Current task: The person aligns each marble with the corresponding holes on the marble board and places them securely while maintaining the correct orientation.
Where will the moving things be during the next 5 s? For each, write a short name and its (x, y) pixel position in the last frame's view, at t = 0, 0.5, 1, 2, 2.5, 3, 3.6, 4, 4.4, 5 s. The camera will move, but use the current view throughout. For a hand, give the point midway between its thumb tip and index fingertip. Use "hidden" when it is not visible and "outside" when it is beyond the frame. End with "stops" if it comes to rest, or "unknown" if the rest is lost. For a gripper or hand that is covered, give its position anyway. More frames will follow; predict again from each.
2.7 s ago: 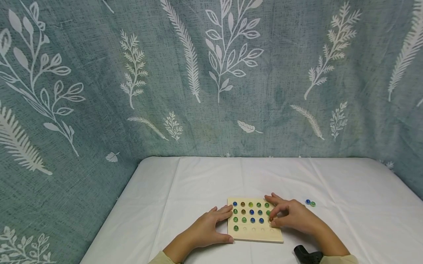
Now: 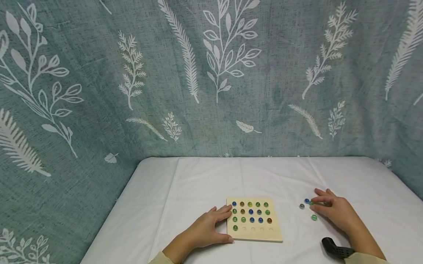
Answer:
green marble: (311, 203) (312, 203) (312, 203) (291, 195) (266, 206) (246, 224) (245, 226) stops
right hand: (310, 200) (310, 200) (310, 200) (292, 192) (267, 205) (248, 222) unknown

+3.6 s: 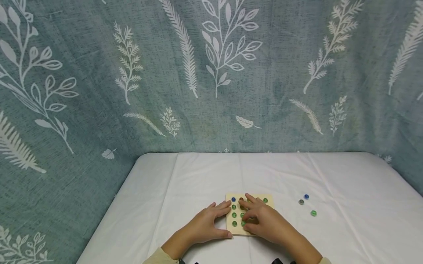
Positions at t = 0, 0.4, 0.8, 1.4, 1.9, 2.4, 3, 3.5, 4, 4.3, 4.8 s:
gray swirled marble: (301, 202) (301, 202) (301, 202) (301, 202) (301, 201) (301, 202) (300, 202) (292, 197) (271, 204) (258, 213) (253, 223)

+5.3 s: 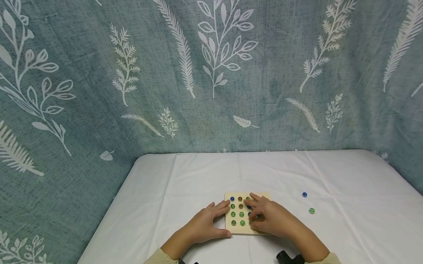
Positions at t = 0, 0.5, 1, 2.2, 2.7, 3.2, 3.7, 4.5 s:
blue marble: (305, 194) (305, 194) hidden (304, 195) (304, 196) (303, 196) (285, 198) (261, 222)
right hand: (251, 221) (255, 216) (283, 195) (304, 192) (303, 193) (302, 193) (286, 197) (263, 221)

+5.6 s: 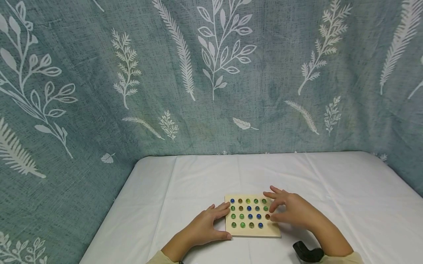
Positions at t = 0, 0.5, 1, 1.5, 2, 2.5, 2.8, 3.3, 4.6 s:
green marble: (312, 212) (312, 212) (312, 212) (312, 212) (312, 213) (311, 212) (304, 210) (280, 215) hidden
right hand: (273, 213) (300, 201) (313, 209) (312, 210) (312, 210) (311, 210) (304, 207) (282, 213) unknown

